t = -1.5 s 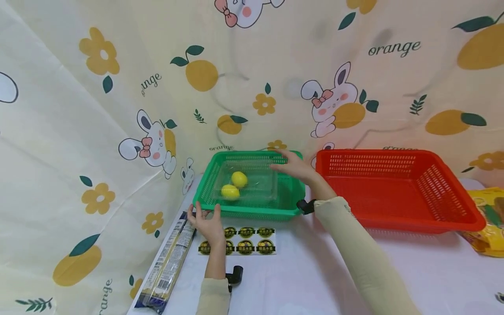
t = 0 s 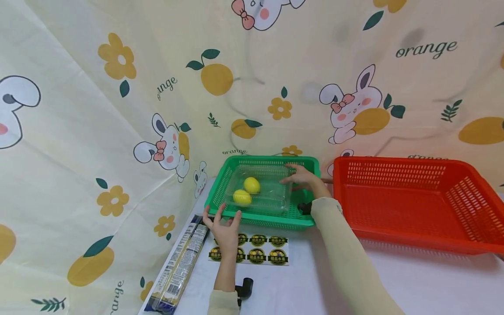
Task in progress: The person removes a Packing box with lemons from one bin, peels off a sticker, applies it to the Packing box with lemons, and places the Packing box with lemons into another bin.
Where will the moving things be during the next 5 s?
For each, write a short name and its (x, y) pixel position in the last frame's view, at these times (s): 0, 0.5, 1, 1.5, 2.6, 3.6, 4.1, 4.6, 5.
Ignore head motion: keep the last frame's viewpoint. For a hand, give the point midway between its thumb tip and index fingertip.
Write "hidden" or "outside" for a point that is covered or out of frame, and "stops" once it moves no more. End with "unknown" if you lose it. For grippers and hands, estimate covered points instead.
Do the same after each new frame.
clear plastic box with lemons: (258, 187) (260, 188) (260, 188) (258, 179) (330, 209) (375, 300) (381, 302) (378, 297) (373, 296)
left hand: (235, 206) (237, 207) (238, 208) (238, 208) (239, 209) (239, 209) (239, 209) (238, 209) (218, 226)
right hand: (288, 173) (288, 175) (288, 175) (290, 166) (362, 181) (401, 262) (402, 267) (401, 262) (413, 259)

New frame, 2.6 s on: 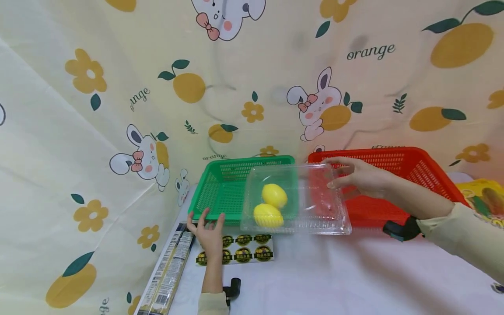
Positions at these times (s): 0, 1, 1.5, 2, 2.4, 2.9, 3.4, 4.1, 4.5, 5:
clear plastic box with lemons: (296, 199) (342, 274) (347, 276) (343, 271) (336, 270) stops
sheet of stickers: (235, 248) (235, 248) (235, 248) (235, 248) (235, 248) (237, 249) (237, 248) (228, 242) (250, 240) (302, 252)
round black and gold sticker: hidden hidden hidden hidden (209, 242) (210, 244) (211, 242) (192, 238) (229, 237) (275, 263)
left hand: (220, 210) (220, 210) (220, 210) (220, 211) (201, 229) (207, 245) (207, 246) (200, 241) (230, 246) (271, 274)
right hand: (329, 172) (367, 242) (369, 246) (369, 243) (378, 239) (384, 237) (391, 238) (368, 227) (330, 246) (303, 279)

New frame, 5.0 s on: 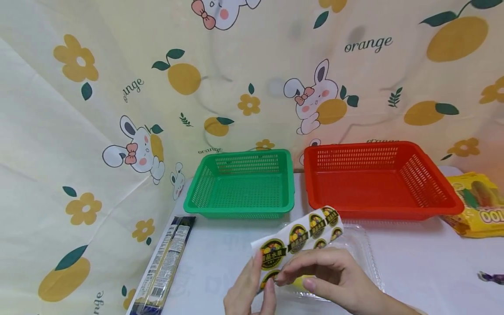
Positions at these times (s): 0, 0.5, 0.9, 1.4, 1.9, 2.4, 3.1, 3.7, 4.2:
sheet of stickers: (298, 243) (310, 237) (311, 239) (297, 234) (304, 237) (306, 246) (261, 251) (218, 243) (234, 242)
round black and gold sticker: (272, 254) (296, 261) (300, 257) (301, 259) (306, 259) (306, 265) (307, 257) (319, 256) (326, 256)
left hand: (268, 265) (291, 265) (296, 277) (304, 280) (304, 280) (291, 275) (215, 252) (185, 231) (203, 230)
right hand: (300, 269) (304, 264) (304, 266) (305, 273) (311, 275) (315, 273) (321, 262) (332, 259) (338, 259)

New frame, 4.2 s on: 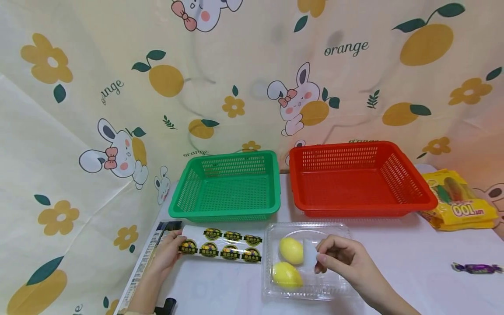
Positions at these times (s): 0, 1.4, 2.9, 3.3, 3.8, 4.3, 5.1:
round black and gold sticker: (310, 255) (314, 249) (301, 248) (301, 247) (302, 247) (308, 249) (311, 248)
left hand: (190, 234) (201, 225) (300, 248) (297, 247) (298, 241) (301, 246) (306, 247)
right hand: (322, 257) (323, 253) (311, 251) (314, 246) (316, 247) (320, 245) (321, 245)

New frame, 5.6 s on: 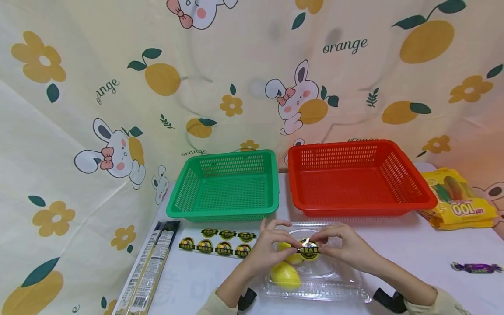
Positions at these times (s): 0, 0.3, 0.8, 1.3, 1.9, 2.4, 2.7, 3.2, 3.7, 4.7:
left hand: (303, 248) (302, 248) (303, 246) (304, 241) (304, 242) (307, 247) (311, 247) (305, 235) (303, 232) (296, 233)
right hand: (318, 246) (317, 247) (317, 249) (322, 251) (323, 251) (320, 251) (316, 248) (315, 248) (308, 238) (321, 234)

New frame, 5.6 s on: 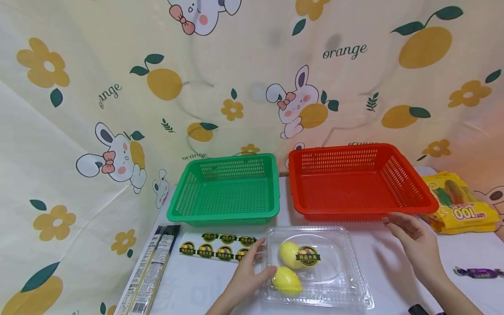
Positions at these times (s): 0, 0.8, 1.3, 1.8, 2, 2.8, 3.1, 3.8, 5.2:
clear plastic box with lemons: (314, 265) (315, 266) (314, 267) (321, 261) (332, 243) (359, 164) (365, 170) (359, 170) (361, 175)
round black and gold sticker: (307, 255) (307, 255) (308, 257) (313, 247) (321, 231) (351, 155) (357, 158) (355, 161) (356, 167)
left hand: (275, 250) (276, 256) (275, 258) (277, 248) (285, 231) (317, 161) (326, 158) (331, 159) (335, 167)
right hand: (389, 219) (421, 204) stops

